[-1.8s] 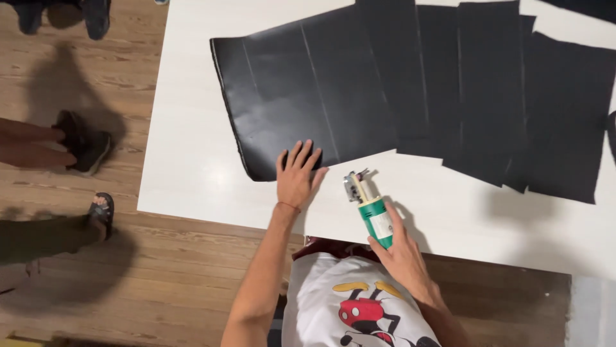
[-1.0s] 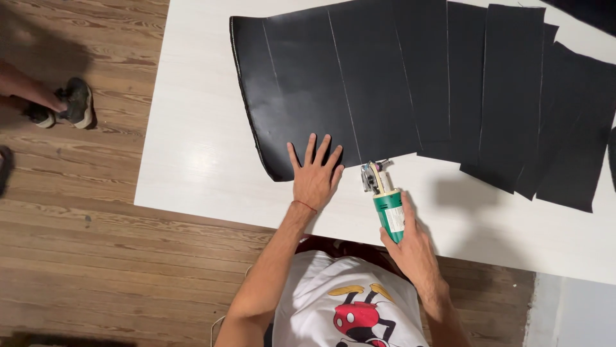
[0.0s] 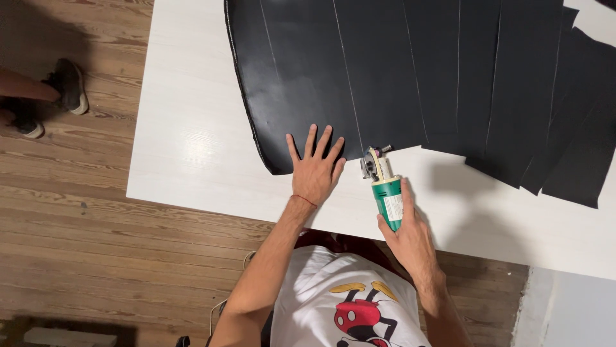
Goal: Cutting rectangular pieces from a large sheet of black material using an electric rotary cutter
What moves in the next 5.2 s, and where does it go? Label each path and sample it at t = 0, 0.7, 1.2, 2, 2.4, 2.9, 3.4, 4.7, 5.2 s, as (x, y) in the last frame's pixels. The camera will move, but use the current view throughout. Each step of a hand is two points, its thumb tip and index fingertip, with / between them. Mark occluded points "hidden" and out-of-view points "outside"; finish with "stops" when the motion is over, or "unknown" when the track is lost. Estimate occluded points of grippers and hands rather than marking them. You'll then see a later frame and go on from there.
green electric rotary cutter: (386, 191) (385, 186) (382, 179) (380, 166) (379, 161) (379, 154) (377, 146) (369, 113) (366, 99)
left hand: (345, 159)/(342, 140) (344, 158)/(342, 138) (344, 156)/(341, 136) (344, 155)/(334, 131) stops
right hand: (378, 213)/(404, 175) (379, 214)/(404, 175) (376, 206)/(403, 166) (373, 194)/(400, 155) (372, 190)/(399, 152) (371, 183)/(398, 145) (370, 174)/(397, 138) (363, 141)/(390, 104) (360, 128)/(386, 90)

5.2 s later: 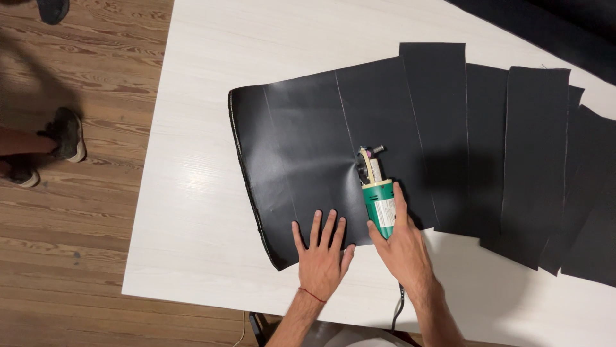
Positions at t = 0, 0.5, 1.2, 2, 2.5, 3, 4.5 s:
green electric rotary cutter: (377, 193) (375, 178) (370, 158) (366, 138) (364, 125) (365, 124) (365, 119)
left hand: (354, 244)/(342, 219) (354, 243)/(342, 218) (353, 243)/(342, 218) (353, 243)/(343, 219) (353, 243)/(343, 219) (333, 200)/(306, 165) (331, 199)/(300, 161)
right hand: (371, 225)/(397, 183) (368, 209)/(395, 169) (364, 189)/(391, 149) (358, 169)/(387, 129) (356, 156)/(384, 118) (356, 154)/(385, 117) (353, 149)/(385, 112)

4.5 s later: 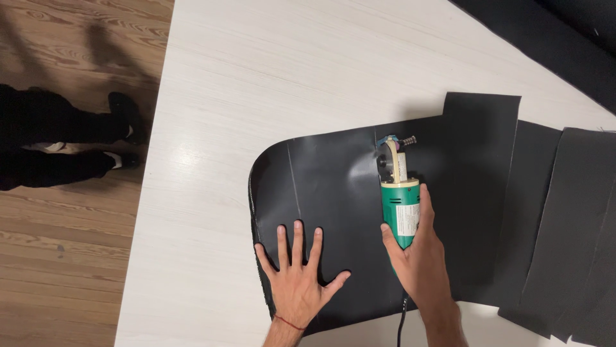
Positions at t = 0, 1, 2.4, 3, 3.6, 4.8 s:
green electric rotary cutter: (399, 193) (405, 164) outside outside outside outside
glossy black sheet with chalk lines: (320, 227) (320, 227) (320, 227) (346, 222) (455, 241) (465, 258)
black rectangular strip: (438, 207) (438, 207) (529, 223) (540, 237) stops
black rectangular strip: (477, 193) (477, 193) (519, 181) (532, 196) stops
black rectangular strip: (572, 227) (572, 227) (590, 219) (597, 219) stops
left hand: (350, 272)/(319, 228) (351, 273)/(320, 230) (505, 292)/(508, 241) (347, 324)/(331, 292) (423, 334)/(423, 305) (398, 314)/(404, 309)
right hand: (383, 229)/(424, 186) (395, 187)/(428, 147) outside outside outside outside

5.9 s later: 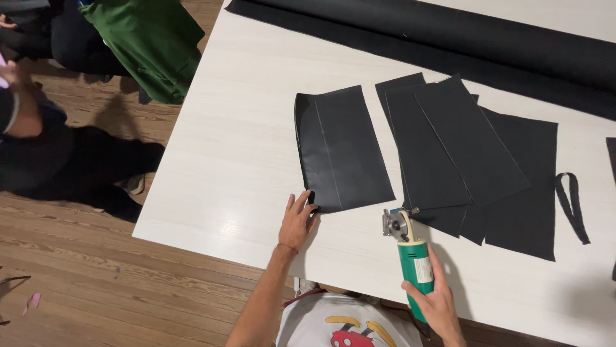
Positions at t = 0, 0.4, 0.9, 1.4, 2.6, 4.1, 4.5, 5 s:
green electric rotary cutter: (412, 262) (410, 263) (429, 262) (468, 278) (487, 285) (497, 266) (490, 263) (474, 261)
left hand: (316, 212)/(316, 207) (321, 215)/(316, 207) (321, 214)/(315, 207) (320, 213)/(316, 207) (321, 213)/(316, 207) (321, 214)/(317, 208) (321, 213)/(317, 208) (413, 269)/(411, 244)
right hand: (404, 282)/(429, 245) (401, 282)/(425, 246) (422, 286)/(426, 255) (464, 306)/(453, 261) (487, 312)/(467, 263) (472, 280)/(487, 267) (467, 277)/(492, 256) (447, 277)/(485, 257)

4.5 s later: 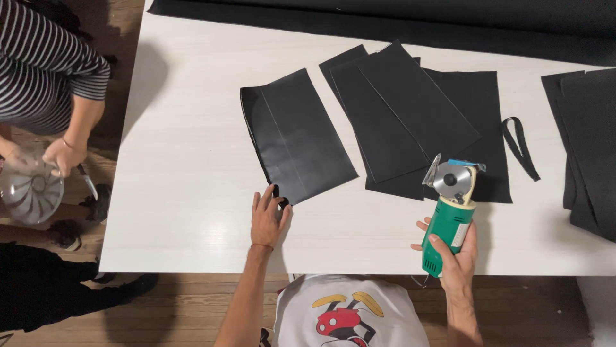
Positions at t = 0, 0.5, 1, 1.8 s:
green electric rotary cutter: (450, 218) (435, 220) (402, 219) (396, 225)
left hand: (289, 205)/(284, 200) (380, 240)/(376, 216) (417, 240)/(408, 220) (408, 246)/(399, 227)
right hand: (431, 236)/(452, 210) (414, 240)/(445, 213) (387, 248)/(424, 209) (384, 256)/(407, 220)

